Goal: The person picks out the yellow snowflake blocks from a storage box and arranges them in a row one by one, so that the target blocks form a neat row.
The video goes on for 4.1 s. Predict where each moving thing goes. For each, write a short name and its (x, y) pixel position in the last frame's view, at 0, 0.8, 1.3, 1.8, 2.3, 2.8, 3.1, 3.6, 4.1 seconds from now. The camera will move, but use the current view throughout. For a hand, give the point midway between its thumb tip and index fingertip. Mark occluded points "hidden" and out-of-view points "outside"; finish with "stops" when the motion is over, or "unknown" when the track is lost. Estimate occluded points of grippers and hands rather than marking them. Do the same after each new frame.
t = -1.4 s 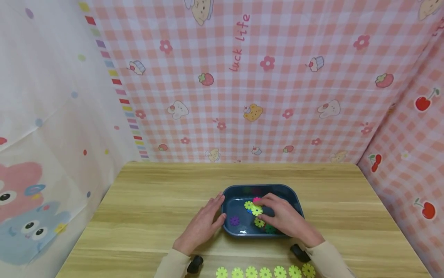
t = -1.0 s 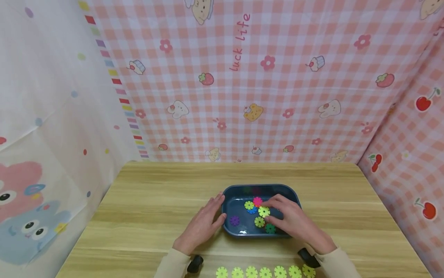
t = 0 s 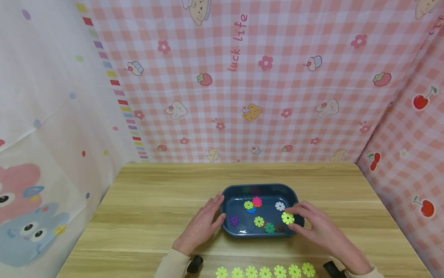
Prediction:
yellow snowflake block: (288, 218) (308, 230) (316, 244) (322, 259) (321, 268) (320, 269) (320, 269) (320, 269) hidden
right hand: (282, 215) (302, 227) (308, 241) (314, 254) (314, 261) (309, 250) (289, 226) (259, 206) (246, 203)

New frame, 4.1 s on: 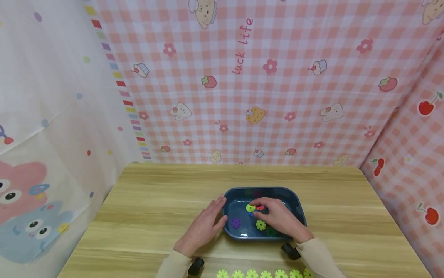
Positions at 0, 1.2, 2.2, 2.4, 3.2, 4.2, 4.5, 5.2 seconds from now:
yellow snowflake block: (250, 208) (250, 217) (250, 217) (249, 217) (254, 213) (267, 219) (274, 220) (289, 225)
right hand: (249, 206) (245, 210) (246, 214) (245, 213) (250, 211) (263, 215) (269, 217) (283, 222)

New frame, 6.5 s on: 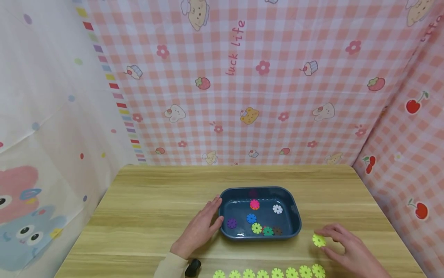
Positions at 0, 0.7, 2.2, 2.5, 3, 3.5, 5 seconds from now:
yellow snowflake block: (319, 240) (331, 256) (332, 269) stops
right hand: (311, 237) (324, 252) (318, 251) (302, 238) (275, 221) (258, 216) (251, 216)

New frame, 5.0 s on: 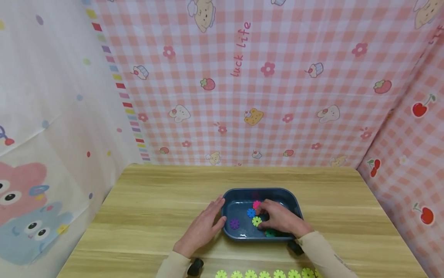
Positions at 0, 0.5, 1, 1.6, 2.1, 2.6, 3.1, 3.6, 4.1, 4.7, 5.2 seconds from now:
yellow snowflake block: (257, 222) (257, 221) (262, 214) (273, 214) (287, 220) (300, 226) (311, 232) (323, 238) (332, 245) (345, 259) (350, 268)
right hand: (254, 217) (254, 218) (258, 212) (269, 212) (281, 217) (294, 223) (306, 229) (317, 236) (325, 242) (338, 255) (342, 261)

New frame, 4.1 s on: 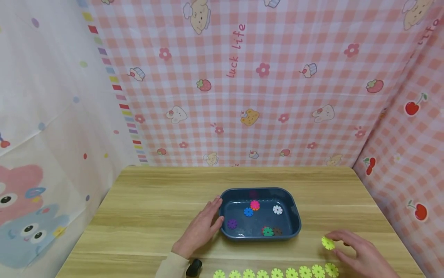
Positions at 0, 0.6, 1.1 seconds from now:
yellow snowflake block: (328, 243) (342, 257) (346, 266)
right hand: (322, 240) (335, 253) (339, 259)

